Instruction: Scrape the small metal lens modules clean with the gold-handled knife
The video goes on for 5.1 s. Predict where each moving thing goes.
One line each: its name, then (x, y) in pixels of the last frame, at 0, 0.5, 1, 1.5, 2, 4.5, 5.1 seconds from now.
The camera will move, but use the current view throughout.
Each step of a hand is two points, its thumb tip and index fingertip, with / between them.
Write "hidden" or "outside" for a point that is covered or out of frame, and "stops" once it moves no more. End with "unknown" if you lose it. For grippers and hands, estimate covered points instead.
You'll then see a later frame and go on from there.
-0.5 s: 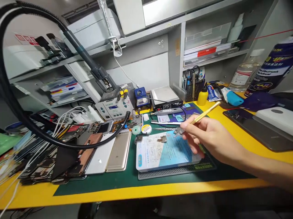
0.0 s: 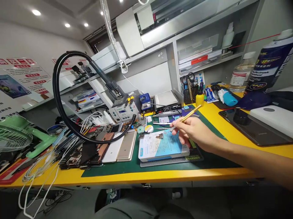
metal lens module with orange flex cable: (160, 136) (160, 136) (161, 135) (154, 139) (159, 139) stops
right hand: (170, 122)/(173, 129) (168, 125)/(174, 136) (169, 125)/(174, 136) (169, 125)/(174, 136) (169, 124)/(174, 136) (172, 127)/(176, 137) (166, 127)/(172, 135)

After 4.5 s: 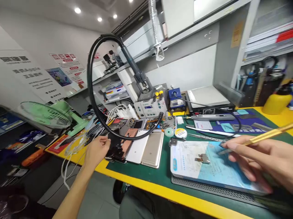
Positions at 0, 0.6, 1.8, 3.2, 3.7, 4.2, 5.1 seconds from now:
gold-handled knife: (259, 139) (258, 138) (246, 137) (245, 137) (249, 138) (248, 139) (269, 139)
left hand: (109, 137)/(106, 140) (193, 163)/(199, 158) (201, 163)/(208, 160) unknown
right hand: (227, 143)/(232, 160) (221, 142)/(228, 155) (219, 143)/(230, 157) (221, 144)/(229, 154) (221, 143)/(230, 157) (226, 145)/(231, 156) (235, 144)/(230, 152)

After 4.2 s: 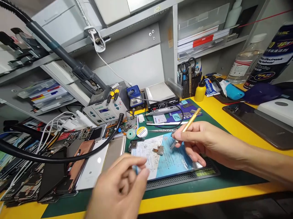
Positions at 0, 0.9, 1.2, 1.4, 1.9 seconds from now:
gold-handled knife: (187, 127) (197, 125) (199, 124) (201, 121) (198, 121)
left hand: (142, 171)/(144, 166) (175, 141)/(170, 154) (173, 139)/(169, 150) (168, 137)/(166, 147) (171, 138)/(166, 145)
right hand: (173, 137)/(178, 146) (177, 136)/(175, 144) (179, 135)/(173, 139) (181, 129)/(175, 134) (178, 131)/(176, 137)

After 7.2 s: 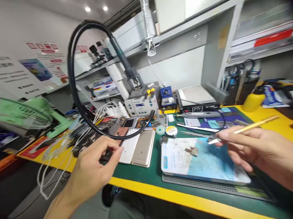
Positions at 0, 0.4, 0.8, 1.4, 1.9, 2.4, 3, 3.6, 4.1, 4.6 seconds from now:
gold-handled knife: hidden (244, 131) (239, 131) (236, 135) (232, 135) (230, 135) (253, 127) (254, 148) (251, 146) (251, 146)
metal lens module with orange flex cable: (193, 151) (193, 151) (195, 152) (200, 161) (200, 157) (199, 158) (198, 158) (195, 155) stops
left hand: (120, 148)/(117, 152) (160, 150)/(161, 149) (196, 158)/(200, 152) (193, 159)/(195, 157) (193, 158)/(196, 155) (193, 157)/(198, 154) (192, 157)/(197, 155) (196, 156)/(199, 154) stops

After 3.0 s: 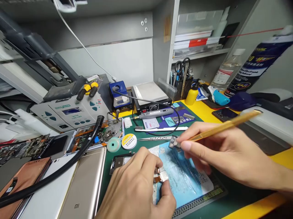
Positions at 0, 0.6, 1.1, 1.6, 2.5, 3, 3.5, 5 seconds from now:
gold-handled knife: (215, 131) (203, 141) (201, 140) (201, 140) (201, 140) (201, 140) (201, 140) (205, 123)
metal lens module with orange flex cable: (162, 176) (159, 174) (158, 174) (158, 173) (158, 173) (159, 173) (159, 174) (158, 184)
black smartphone: (247, 128) (247, 128) (237, 122) (234, 123) (280, 131) (286, 126) (252, 132) hidden
left hand: (155, 178)/(161, 172) (160, 178)/(162, 170) (161, 177)/(163, 170) (159, 176)/(163, 168) (161, 175)/(162, 165) (162, 176)/(161, 164) (161, 176)/(162, 163) (108, 142)/(117, 129)
right hand: (180, 146)/(182, 149) (210, 135)/(193, 127) (240, 135)/(246, 127) (234, 133)/(238, 128) (266, 113)/(241, 126) (266, 116)/(248, 124) (247, 132)/(255, 132) (193, 119)/(199, 125)

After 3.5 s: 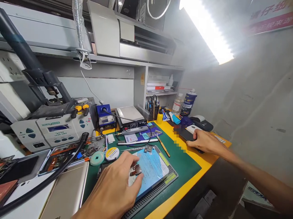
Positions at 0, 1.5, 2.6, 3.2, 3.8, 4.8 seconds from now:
gold-handled knife: (163, 145) (160, 130) (101, 137) (98, 139) (97, 140) (84, 138)
black smartphone: (189, 138) (191, 147) stops
left hand: (138, 171)/(138, 163) (108, 140)/(109, 137) (102, 134)/(102, 137) (87, 129)/(95, 130) (82, 131)/(91, 127) (63, 129)/(71, 128)
right hand: (189, 140)/(193, 139) (156, 130)/(160, 134) (111, 151)/(113, 146) (113, 152)/(120, 152) (111, 150)/(119, 155) (135, 117)/(139, 125)

